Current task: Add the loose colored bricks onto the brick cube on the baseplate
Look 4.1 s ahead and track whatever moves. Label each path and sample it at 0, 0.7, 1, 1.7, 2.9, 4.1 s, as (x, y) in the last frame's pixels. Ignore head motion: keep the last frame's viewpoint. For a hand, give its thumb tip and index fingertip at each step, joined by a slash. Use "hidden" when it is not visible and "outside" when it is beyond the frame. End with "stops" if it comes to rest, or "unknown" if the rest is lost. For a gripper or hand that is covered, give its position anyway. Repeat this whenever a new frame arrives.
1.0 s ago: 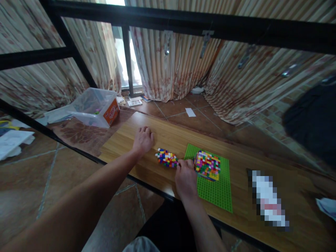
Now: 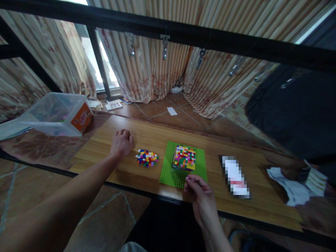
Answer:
small pink brick: (187, 178) (196, 165) (193, 162) (194, 161) hidden hidden
right hand: (188, 179)/(189, 177) (195, 163)/(195, 163) (193, 162)/(195, 160) (194, 162)/(195, 161) (189, 154)/(193, 150) (157, 168)/(154, 168)

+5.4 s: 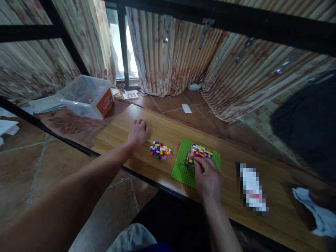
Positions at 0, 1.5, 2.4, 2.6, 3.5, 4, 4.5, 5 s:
right hand: (197, 161)/(193, 159) (197, 158)/(195, 159) (173, 167)/(169, 165) (167, 164)/(165, 158) (164, 162)/(162, 157) stops

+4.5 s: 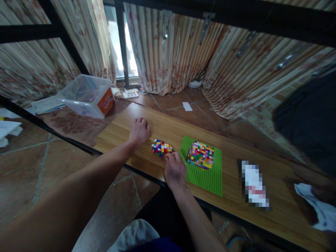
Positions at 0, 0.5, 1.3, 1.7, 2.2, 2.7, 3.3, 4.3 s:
small yellow brick: hidden hidden (166, 159) (170, 161) (176, 162) (182, 164) (194, 157) (197, 157)
right hand: (168, 158)/(164, 158) (168, 158)/(164, 157) (167, 159)/(163, 157) (168, 159)/(164, 155) (167, 157)/(161, 155) (183, 169)/(179, 164) (198, 160)/(194, 157) (199, 159)/(195, 157)

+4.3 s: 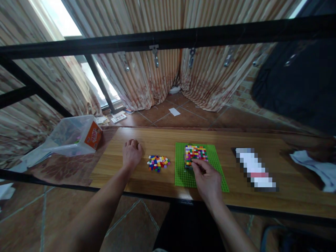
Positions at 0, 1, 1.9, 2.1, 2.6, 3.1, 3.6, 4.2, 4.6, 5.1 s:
small yellow brick: (192, 162) (183, 169) (178, 170) (185, 167) (187, 161) (190, 161) hidden hidden hidden hidden
right hand: (194, 163)/(191, 162) (191, 163)/(191, 158) (180, 171)/(176, 172) (187, 170)/(184, 168) (188, 161)/(186, 160) (190, 161)/(189, 161) (190, 162)/(186, 161) (190, 163)/(185, 162) (199, 168)/(206, 155) (195, 167)/(202, 141)

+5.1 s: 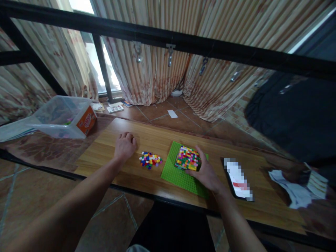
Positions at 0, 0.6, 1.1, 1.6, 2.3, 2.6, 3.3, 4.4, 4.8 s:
green baseplate with multicolored brick cube: (186, 165) (189, 172) stops
small lilac brick: hidden (162, 161) (157, 165) (156, 175) (181, 179) (186, 175) (185, 171) (186, 170) hidden
right hand: (186, 170)/(196, 146) (192, 177)/(205, 152) (159, 166)/(155, 162) (157, 177)/(153, 177) (181, 182)/(179, 179) (187, 179)/(185, 173) (187, 173)/(185, 169) (189, 173)/(186, 169) (189, 176)/(183, 169)

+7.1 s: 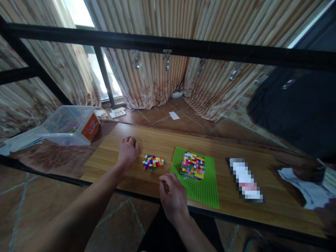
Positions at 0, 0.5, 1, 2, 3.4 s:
small red brick: (162, 180) (197, 171) (191, 163) (195, 163) (194, 167)
right hand: (164, 181)/(157, 182) (200, 175)/(193, 173) (193, 170)/(187, 163) (196, 168)/(194, 162) (193, 166)/(195, 168)

